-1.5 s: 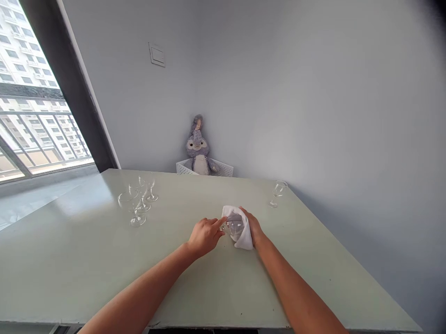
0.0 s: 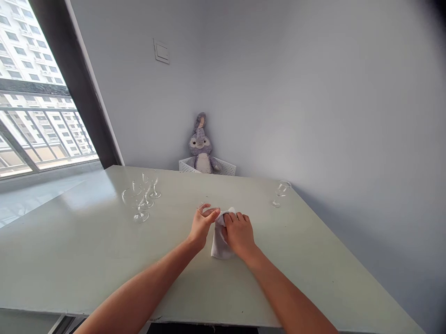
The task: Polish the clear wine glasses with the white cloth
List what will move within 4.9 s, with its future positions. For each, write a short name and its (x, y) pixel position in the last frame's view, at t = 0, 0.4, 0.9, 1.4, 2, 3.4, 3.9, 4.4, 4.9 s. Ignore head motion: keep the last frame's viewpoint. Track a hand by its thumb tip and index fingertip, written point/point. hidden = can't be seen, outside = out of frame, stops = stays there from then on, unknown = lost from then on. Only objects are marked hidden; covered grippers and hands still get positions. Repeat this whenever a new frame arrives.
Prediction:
white cloth: (221, 239) (228, 250) (217, 240) (211, 260) (211, 260) (208, 257) (230, 219) (237, 225) (225, 228)
clear wine glass: (211, 214) (211, 217) (204, 208) (209, 216) (255, 199) (266, 191) stops
clear wine glass: (133, 204) (133, 204) (133, 204) (133, 204) (133, 204) (133, 204) (133, 204) (159, 207) (208, 211)
left hand: (218, 211)/(212, 206) (215, 209)/(216, 207) (216, 210)/(205, 201) (217, 214)/(204, 202) (224, 228)/(222, 213) (198, 208)/(197, 203) (146, 210)/(121, 206) (169, 210)/(162, 201) (215, 217)/(209, 200)
right hand: (226, 226)/(224, 223) (224, 229)/(220, 229) (220, 225)/(220, 227) (226, 220)/(225, 212) (250, 205)/(249, 210) (217, 226)/(215, 230) (238, 209)/(237, 208) (241, 208)/(236, 216) (228, 214)/(223, 217)

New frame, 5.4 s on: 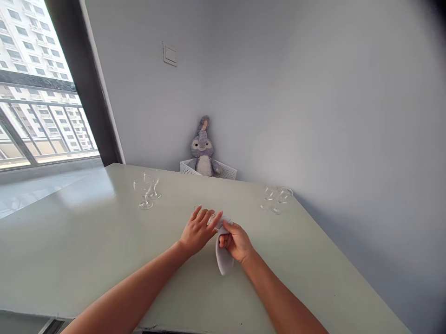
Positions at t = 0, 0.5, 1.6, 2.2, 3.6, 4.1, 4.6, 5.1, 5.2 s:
white cloth: (223, 250) (226, 240) (228, 235) (230, 221) (228, 211) (223, 213) (219, 229) (215, 234) (225, 220)
clear wine glass: (217, 225) (217, 221) (220, 219) (217, 224) (220, 217) (221, 214) (227, 210) (215, 215) (213, 216)
left hand: (215, 228)/(221, 214) (216, 230)/(217, 215) (214, 225)/(216, 217) (213, 223)/(212, 235) (214, 227)/(218, 213) (216, 231)/(218, 212) (209, 216)/(212, 206) (216, 224)/(215, 209) (216, 223)/(211, 210)
right hand: (223, 221)/(219, 226) (223, 224)/(220, 228) (227, 223)/(224, 226) (234, 225)/(226, 224) (233, 217)/(223, 210) (219, 225)/(215, 214) (227, 221)/(219, 224) (217, 231)/(214, 231) (221, 228)/(219, 229)

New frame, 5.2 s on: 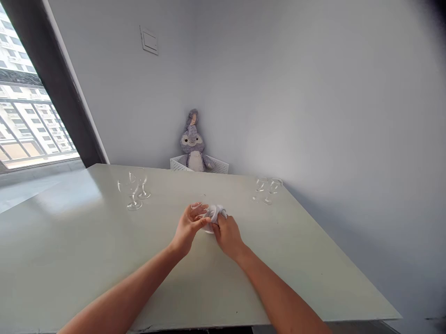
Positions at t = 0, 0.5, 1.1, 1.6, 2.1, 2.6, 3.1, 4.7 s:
white cloth: (216, 214) (208, 237) (210, 224) (223, 208) (206, 228) (204, 231) (205, 242) (211, 236)
clear wine glass: (204, 212) (202, 209) (201, 207) (183, 201) (192, 204) (186, 208) (194, 203) (248, 189)
left hand: (208, 218)/(203, 205) (205, 216)/(204, 205) (210, 219)/(214, 212) (193, 204)/(194, 205) (203, 211)/(203, 214) (207, 216)/(205, 214) (203, 214)/(203, 210) (214, 236)/(214, 221)
right hand: (214, 223)/(212, 224) (214, 226)/(213, 231) (209, 227)/(208, 226) (221, 217)/(215, 220) (211, 227)/(208, 226) (213, 216)/(204, 222) (206, 229)/(208, 231) (242, 196)/(241, 195)

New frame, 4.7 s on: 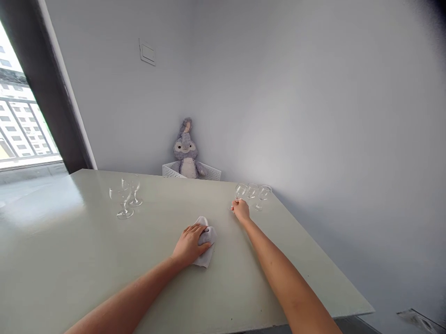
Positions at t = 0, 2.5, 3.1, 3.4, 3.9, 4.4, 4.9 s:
white cloth: (205, 243) (228, 228) (212, 233) (208, 241) (204, 247) (203, 248) (210, 250)
clear wine glass: (119, 200) (186, 206) (200, 218) (199, 221) (205, 224) (205, 226) (211, 231)
left hand: (208, 243)/(208, 228) (184, 213)/(177, 199) (199, 225)/(195, 207) (199, 226)/(195, 209) (201, 231)/(200, 214) (202, 231)/(202, 215) (207, 242)/(208, 227)
right hand: (234, 203)/(233, 201) (242, 208)/(237, 211) (219, 221)/(211, 211) (213, 226)/(208, 212) (207, 233)/(202, 231) (204, 234)/(201, 238) (216, 242)/(212, 251)

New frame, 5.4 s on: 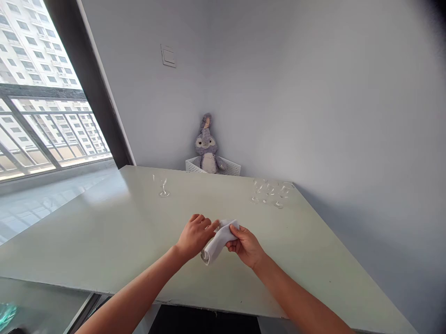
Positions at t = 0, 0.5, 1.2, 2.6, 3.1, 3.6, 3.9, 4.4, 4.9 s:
white cloth: (220, 241) (216, 240) (220, 238) (224, 218) (225, 243) (227, 229) (226, 230) (214, 247) (214, 247)
clear wine glass: (220, 228) (217, 224) (211, 243) (225, 207) (218, 212) (215, 207) (208, 203) (205, 200) (251, 197)
left hand: (215, 232)/(220, 224) (207, 230)/(212, 223) (205, 244)/(207, 256) (216, 221)/(219, 205) (220, 210)/(224, 205) (218, 212)/(214, 198) (209, 206)/(210, 192) (205, 201)/(202, 191) (224, 228)/(225, 218)
right hand: (231, 225)/(226, 230) (224, 229)/(218, 230) (226, 252)/(219, 249) (226, 214)/(216, 209) (222, 223)/(217, 227) (223, 224)/(223, 220) (220, 220)/(219, 221) (218, 221)/(220, 210) (247, 206)/(246, 206)

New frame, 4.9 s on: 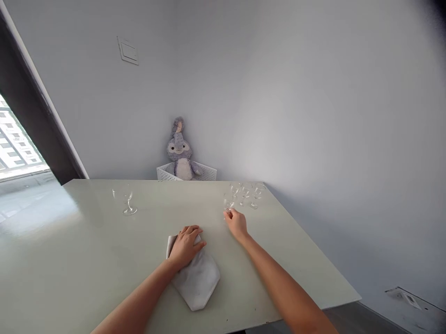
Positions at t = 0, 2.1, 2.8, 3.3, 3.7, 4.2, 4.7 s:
white cloth: (195, 276) (224, 236) (197, 256) (212, 253) (216, 247) (216, 259) (224, 266)
clear wine glass: (125, 199) (188, 214) (203, 234) (207, 235) (209, 229) (208, 240) (209, 246)
left hand: (204, 241)/(204, 230) (191, 219)/(179, 204) (200, 237)/(203, 222) (206, 243)/(203, 232) (205, 237)/(203, 231) (205, 245)/(204, 243) (203, 244)/(204, 251)
right hand: (226, 213)/(225, 213) (232, 219)/(227, 223) (204, 240)/(199, 241) (214, 249)/(211, 247) (218, 234)/(215, 238) (216, 244)/(213, 245) (220, 249)/(218, 251)

